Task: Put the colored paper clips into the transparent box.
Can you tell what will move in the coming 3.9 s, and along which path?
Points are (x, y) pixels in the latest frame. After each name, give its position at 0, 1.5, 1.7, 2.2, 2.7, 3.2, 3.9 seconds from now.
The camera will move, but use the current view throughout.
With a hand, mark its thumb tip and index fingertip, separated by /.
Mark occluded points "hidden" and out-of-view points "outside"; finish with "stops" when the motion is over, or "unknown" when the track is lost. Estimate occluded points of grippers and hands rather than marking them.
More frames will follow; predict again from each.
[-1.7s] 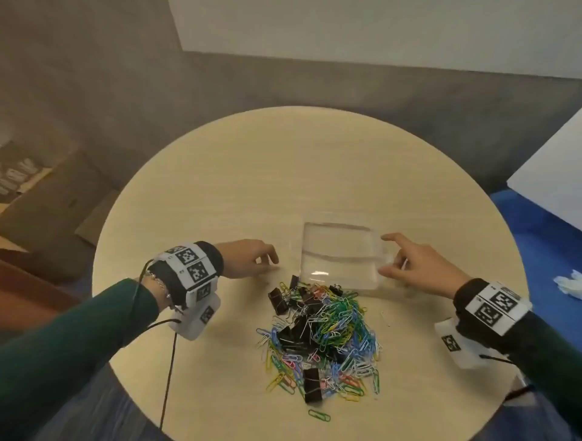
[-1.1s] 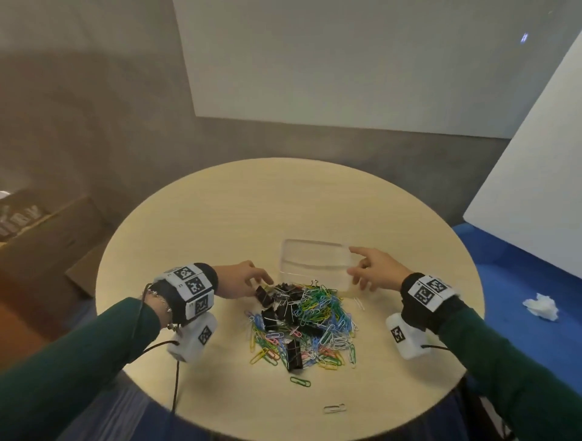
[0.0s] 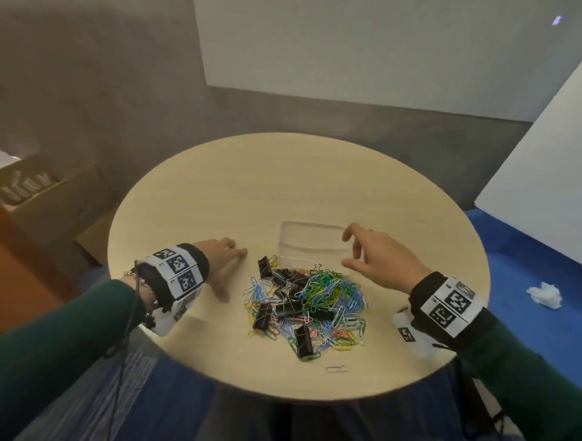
bunch of colored paper clips: hidden (337, 232) (332, 236) (329, 252) (329, 252) (329, 252) hidden
bunch of colored paper clips: hidden hidden hidden hidden (358, 290) (364, 274) (330, 251)
bunch of colored paper clips: hidden hidden hidden hidden hidden (333, 284) (305, 237)
left hand: (228, 302)/(246, 246) (230, 290)/(245, 249) (245, 270)/(251, 242) (302, 272)/(307, 265) (324, 301)/(345, 285) (326, 286)/(333, 281) (309, 228)/(314, 226)
right hand: (339, 260)/(343, 242) (333, 230)/(336, 226) (328, 237)/(331, 233) (338, 248)/(337, 247) (347, 315)/(347, 289) (362, 278)/(359, 271) (350, 243)/(345, 245)

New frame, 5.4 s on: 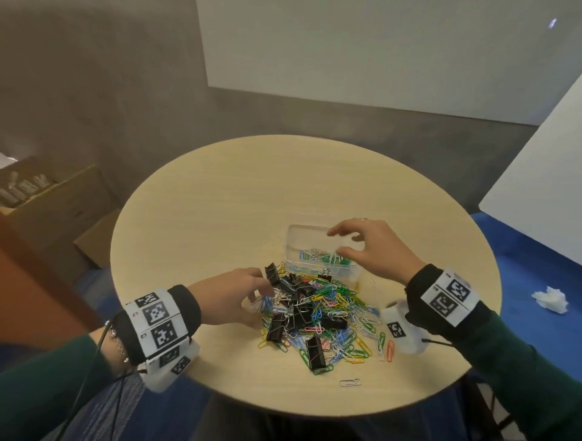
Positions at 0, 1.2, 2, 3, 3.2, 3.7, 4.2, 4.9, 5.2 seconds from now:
left hand: (266, 323)/(275, 296) (272, 306)/(276, 300) (266, 270)/(264, 268) (306, 257)/(309, 255) (304, 263)/(306, 263) (305, 260)/(307, 258) (306, 259)/(308, 257) (300, 273)/(302, 275) (304, 265)/(309, 260)
right hand: (335, 247)/(328, 235) (345, 299)/(342, 294) (355, 247)/(350, 245) (344, 278)/(334, 270) (336, 288)/(323, 275) (369, 276)/(360, 275) (361, 305)/(347, 282) (343, 321)/(334, 297) (352, 305)/(350, 306)

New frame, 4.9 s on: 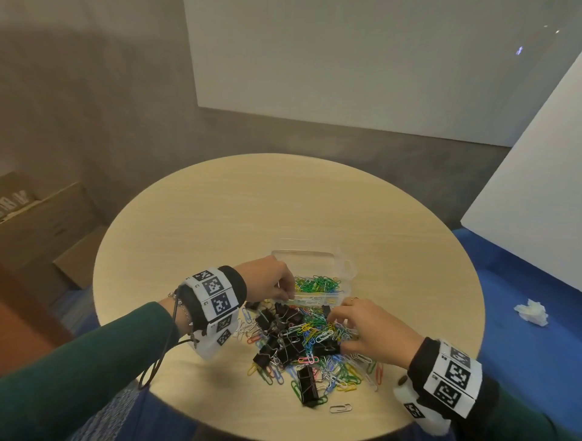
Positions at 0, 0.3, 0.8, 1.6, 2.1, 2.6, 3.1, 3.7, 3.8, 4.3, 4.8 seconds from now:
bunch of colored paper clips: hidden (345, 325) (340, 264) hidden hidden hidden hidden hidden hidden hidden hidden
bunch of colored paper clips: hidden hidden hidden hidden (323, 310) (309, 275) (297, 281) hidden hidden hidden hidden
black binder clip: (259, 298) (259, 298) (259, 298) (259, 298) (259, 298) (259, 298) (259, 298) (259, 298) (259, 298) (255, 300) (233, 286)
small black binder clip: (326, 311) (326, 311) (326, 311) (326, 311) (326, 311) (326, 311) (326, 311) (326, 311) (326, 311) (332, 322) (338, 316)
left hand: (289, 295)/(291, 297) (293, 287)/(298, 282) (319, 326)/(330, 314) (317, 326)/(327, 311) (317, 315)/(323, 313) (317, 288)/(318, 279) (285, 262)/(302, 268) (273, 259)/(284, 267) (262, 257)/(274, 265) (255, 311)/(262, 289) (240, 295)/(244, 277)
right hand: (332, 344)/(324, 318) (341, 327)/(339, 328) (340, 256)/(341, 255) (350, 351)/(342, 320) (342, 337)/(342, 331) (339, 273)/(340, 270) (328, 275)/(321, 278) (323, 282)/(315, 284) (324, 295)/(318, 298) (332, 326)/(327, 312) (341, 314)/(332, 310)

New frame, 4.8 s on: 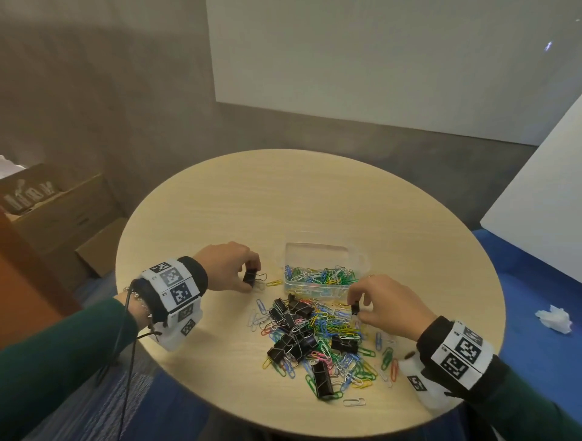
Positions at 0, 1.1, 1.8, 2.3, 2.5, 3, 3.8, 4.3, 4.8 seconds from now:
black binder clip: (250, 276) (236, 280) stops
small black binder clip: (356, 308) (398, 308) (398, 308) (398, 308) (398, 308) (398, 308) hidden hidden hidden
black binder clip: (345, 344) (341, 344) (378, 292) stops
bunch of black binder clips: (293, 346) (300, 346) (300, 325) (245, 300) (218, 302) (231, 304) stops
black binder clip: hidden hidden hidden (313, 332) (313, 332) (312, 319) (389, 312) stops
black binder clip: hidden hidden hidden (306, 308) (306, 308) (302, 308) (296, 308) (269, 269) (266, 266)
left hand: (256, 286)/(259, 268) (299, 364)/(320, 332) (302, 312)/(309, 309) (246, 286)/(250, 283) (218, 290)/(225, 289) (236, 284)/(244, 268) (313, 305)/(315, 298) (265, 265)/(263, 257) (282, 289)/(271, 273)
right hand: (356, 309)/(347, 304) (342, 344)/(330, 336) (393, 284)/(389, 284) (394, 280)/(395, 272) (350, 288)/(356, 287) (309, 307)/(316, 313) (395, 298)/(395, 304) (382, 285)/(388, 287) (322, 320)/(319, 316)

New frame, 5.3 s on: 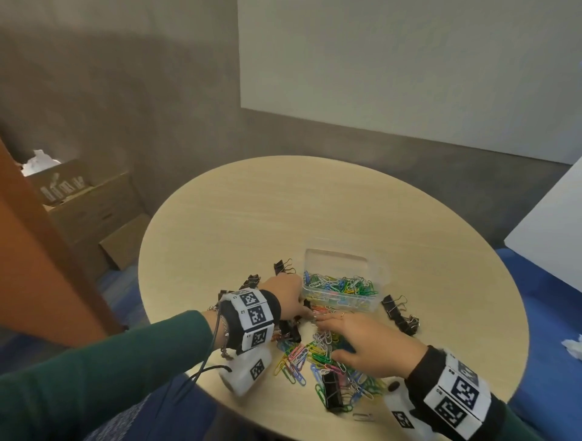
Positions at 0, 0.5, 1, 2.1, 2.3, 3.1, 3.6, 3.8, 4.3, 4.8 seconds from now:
small black binder clip: (306, 305) (306, 305) (306, 305) (296, 303) (295, 303) (233, 285) stops
small black binder clip: hidden hidden (284, 319) (284, 319) (284, 319) (284, 319) (297, 322) (305, 298) (293, 299) (280, 299)
left hand: (316, 314)/(296, 305) (296, 303)/(295, 301) (289, 285)/(288, 286) (304, 318)/(300, 307) (299, 317)/(303, 301) (240, 287)/(242, 274) (244, 359)/(271, 315) (266, 355)/(289, 310) (311, 331)/(296, 286) (311, 350)/(313, 308)
right hand: (327, 348)/(311, 317) (324, 334)/(315, 321) (318, 311)/(298, 296) (318, 295)/(321, 292) (311, 300)/(321, 293) (283, 306)/(280, 301) (295, 335)/(295, 321) (299, 307)/(305, 299) (289, 275)/(299, 279) (288, 290)/(291, 277)

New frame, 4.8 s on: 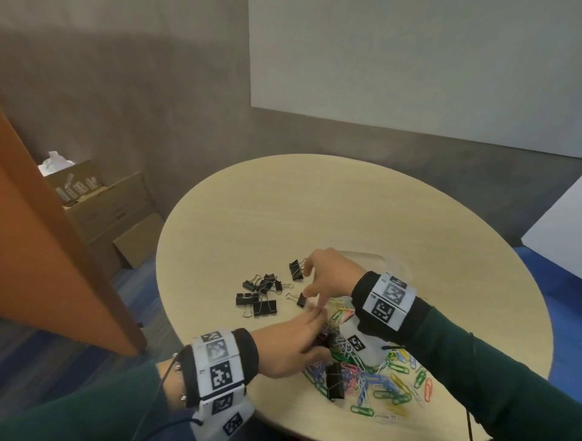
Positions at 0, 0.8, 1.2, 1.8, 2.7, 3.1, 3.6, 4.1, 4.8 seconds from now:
transparent plastic box: (373, 266) (373, 266) (373, 266) (373, 266) (373, 266) (373, 266) (373, 266) (373, 266) (366, 282)
pile of colored paper clips: (368, 375) (368, 375) (368, 375) (364, 356) (375, 361) (371, 361) (359, 366) (357, 366) (365, 367)
large black binder clip: (335, 380) (335, 376) (332, 375) (266, 336) hidden hidden (263, 326) (263, 326) hidden
small black binder clip: hidden (326, 313) (302, 299) (304, 297) (304, 297) (304, 297) (304, 297) (304, 297) hidden
left hand: (332, 351)/(332, 308) (343, 393)/(346, 350) (338, 382)/(347, 356) (271, 345)/(277, 327) (333, 338)/(342, 329) (339, 343)/(344, 332) (312, 299)/(320, 298) (297, 287)/(306, 284) (330, 313)/(358, 291)
right hand: (306, 290)/(308, 277) (326, 314)/(330, 314) (310, 296)/(305, 295) (316, 379)/(287, 352) (376, 341)/(370, 324) (372, 334)/(367, 319) (346, 338)/(340, 312) (357, 357)/(337, 328) (408, 346)/(398, 324)

